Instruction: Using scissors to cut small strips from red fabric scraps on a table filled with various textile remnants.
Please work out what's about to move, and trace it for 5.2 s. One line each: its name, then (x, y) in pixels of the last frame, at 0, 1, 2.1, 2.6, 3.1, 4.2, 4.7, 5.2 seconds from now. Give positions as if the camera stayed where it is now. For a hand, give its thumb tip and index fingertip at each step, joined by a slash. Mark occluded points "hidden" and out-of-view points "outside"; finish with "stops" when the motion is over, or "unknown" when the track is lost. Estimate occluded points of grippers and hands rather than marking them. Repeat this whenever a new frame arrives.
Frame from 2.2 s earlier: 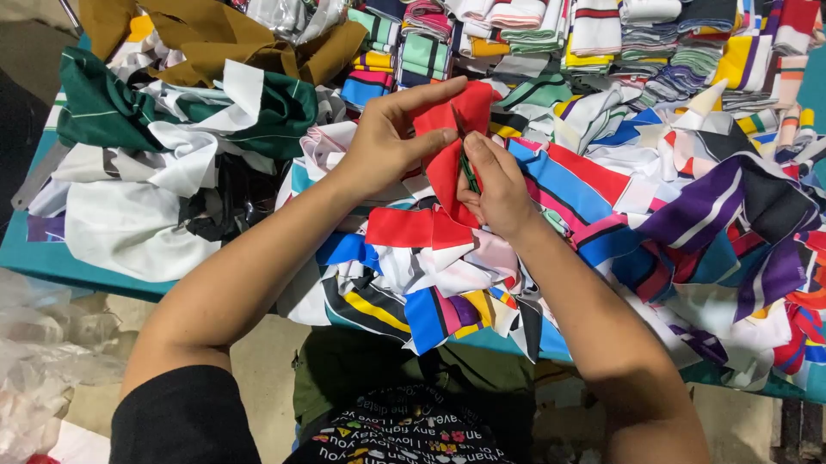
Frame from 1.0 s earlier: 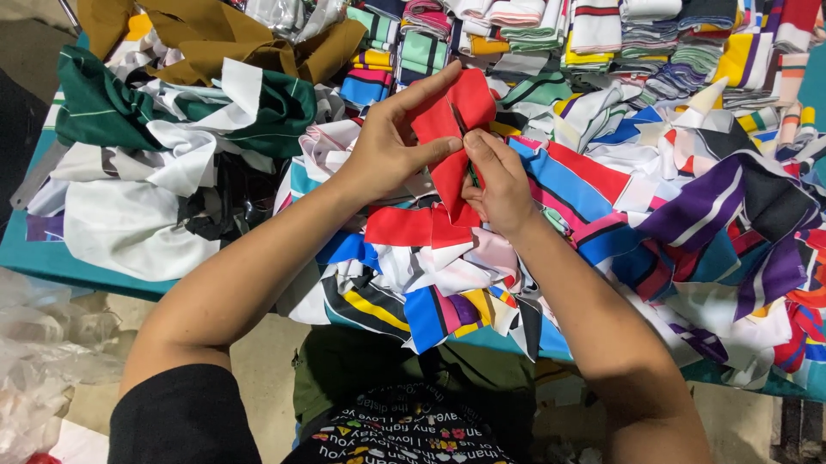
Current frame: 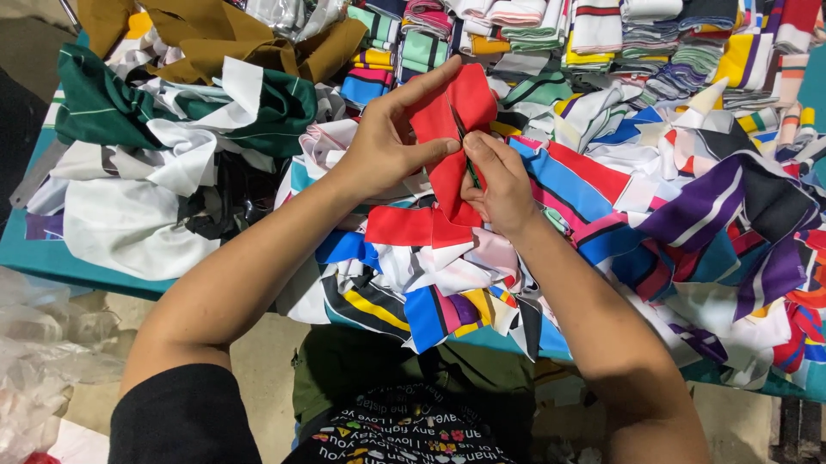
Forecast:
red fabric strip: (453, 125) (452, 120) (450, 117) (448, 137) (446, 145) (441, 140) (435, 130) (461, 146)
small scissors with green and red handles: (465, 144) (465, 146) (464, 146) (465, 149) (463, 147) (460, 153) (504, 114) (523, 133)
left hand: (457, 142)/(455, 62) (455, 136)/(448, 53) (456, 135)/(446, 51) (439, 100)/(459, 65) (434, 104)/(448, 82) (417, 87)/(435, 93) (402, 77)/(421, 85) (461, 105)/(482, 116)
right hand: (467, 140)/(463, 164) (466, 140)/(465, 169) (466, 140)/(462, 167) (465, 137)/(465, 164) (460, 139)/(455, 160) (467, 133)/(449, 154) (513, 104)/(542, 134) (544, 111)/(506, 116)

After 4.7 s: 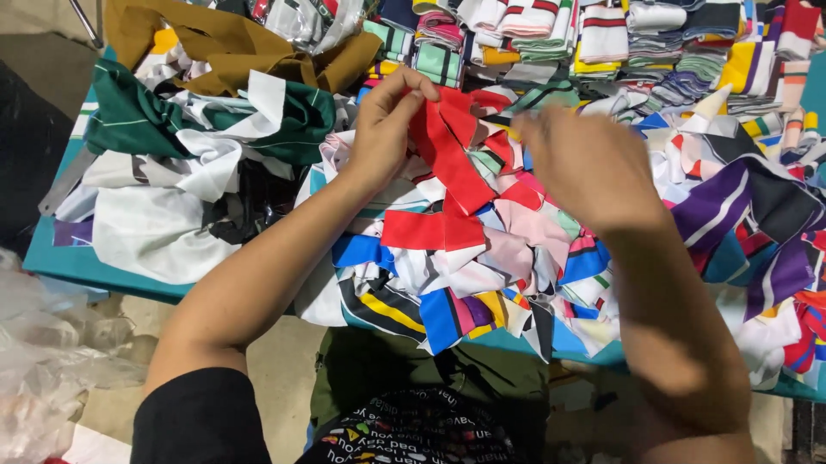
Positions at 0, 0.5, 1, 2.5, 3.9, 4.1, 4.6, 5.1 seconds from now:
red fabric strip: (447, 139) (472, 154) (488, 136) (483, 146) stops
small scissors with green and red handles: (514, 124) (532, 141) (499, 183) stops
left hand: (415, 89)/(434, 97) (472, 115)/(493, 126) (499, 125)/(508, 96) (491, 166)/(510, 107) (490, 169)/(507, 101) (492, 169)/(505, 107) (493, 172)/(507, 107) (493, 161)/(505, 108)
right hand: (523, 114)/(550, 142) (552, 120)/(515, 126) (504, 159)/(478, 164) (496, 164)/(487, 186) stops

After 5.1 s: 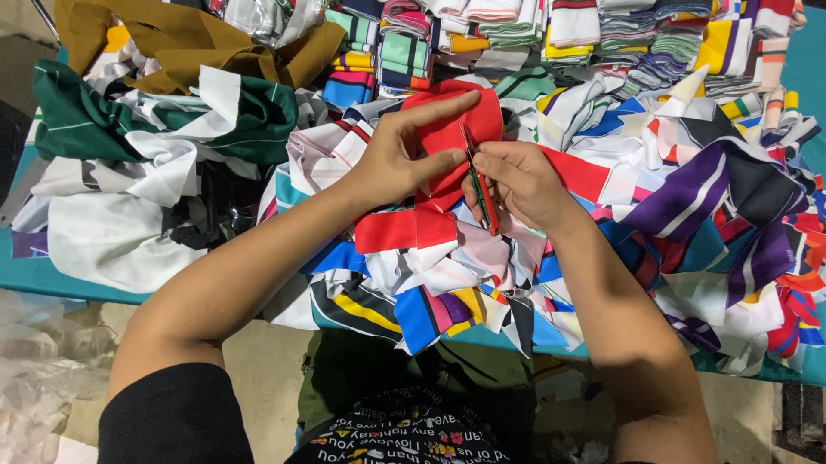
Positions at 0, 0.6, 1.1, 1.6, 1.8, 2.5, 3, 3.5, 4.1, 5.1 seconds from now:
red fabric strip: (452, 131) (452, 132) (451, 131) (451, 131) (451, 130) (452, 131) (452, 132) (457, 139) (432, 135) (426, 135)
small scissors with green and red handles: (476, 175) (476, 176) (477, 175) (477, 176) (477, 175) (478, 175) (478, 175) (478, 175) (452, 153) (448, 154)
left hand: (465, 151)/(474, 94) (465, 156)/(474, 94) (464, 156)/(472, 90) (464, 156)/(472, 89) (464, 156)/(472, 90) (464, 157)/(472, 89) (464, 157)/(472, 89) (458, 130)/(476, 91) (432, 103)/(452, 77) (429, 125)/(445, 79)
right hand: (474, 157)/(466, 177) (472, 157)/(469, 181) (474, 156)/(467, 177) (473, 158)/(471, 181) (472, 158)/(470, 181) (473, 157)/(471, 180) (472, 158)/(472, 181) (476, 156)/(468, 178) (454, 129)/(427, 143) (457, 132)/(428, 161)

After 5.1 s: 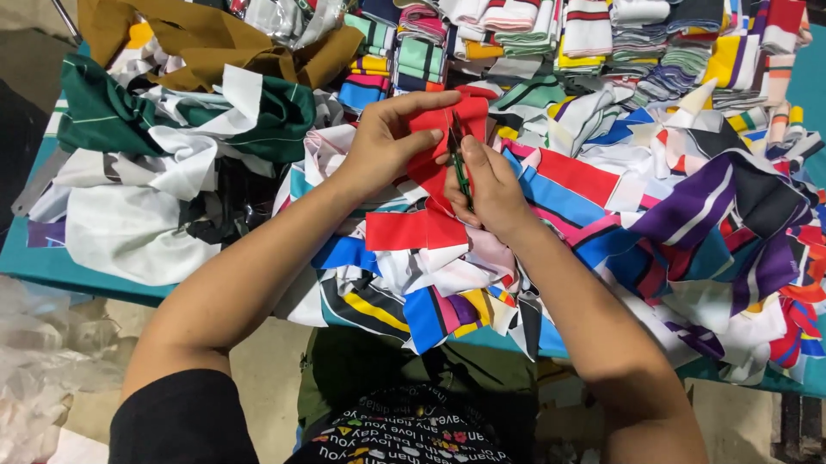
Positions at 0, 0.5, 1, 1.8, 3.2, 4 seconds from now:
left hand: (442, 130)/(459, 86) (449, 130)/(467, 91) (448, 130)/(467, 97) (449, 129)/(469, 103) (456, 141)/(462, 84) (451, 146)/(457, 87)
right hand: (468, 137)/(439, 165) (467, 139)/(439, 169) (464, 142)/(443, 170) (466, 147)/(448, 175) (469, 143)/(446, 165) (459, 143)/(461, 177)

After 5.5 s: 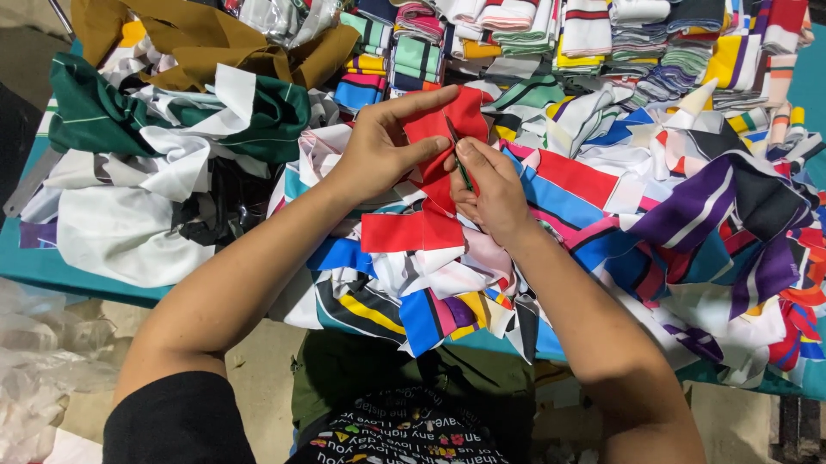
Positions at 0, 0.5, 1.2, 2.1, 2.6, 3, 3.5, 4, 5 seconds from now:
red fabric strip: (444, 130) (443, 131) (444, 130) (444, 130) (444, 131) (447, 131) (444, 133) (443, 147) (445, 130)
left hand: (446, 139)/(454, 90) (448, 144)/(452, 88) (450, 147)/(455, 87) (452, 154)/(456, 85) (453, 156)/(459, 86) (440, 130)/(453, 87) (450, 152)/(456, 86) (441, 123)/(461, 93) (448, 145)/(454, 88)

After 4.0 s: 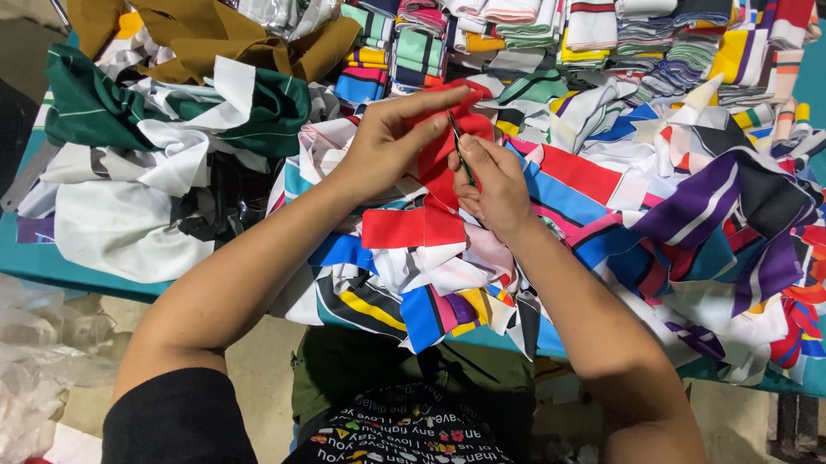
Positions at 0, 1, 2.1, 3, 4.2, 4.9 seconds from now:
red fabric strip: (445, 142) (447, 125) (432, 137) (430, 133) (438, 125) (441, 124)
small scissors with green and red handles: (462, 150) (465, 147) (449, 163) (455, 153) (456, 144) (457, 144)
left hand: (444, 118)/(464, 87) (451, 140)/(457, 82) (436, 113)/(454, 82) (433, 118)/(449, 87) (442, 133)/(450, 83) (443, 136)/(453, 83)
right hand: (463, 140)/(451, 169) (465, 138)/(456, 168) (450, 122)/(438, 192) (457, 131)/(446, 160) stops

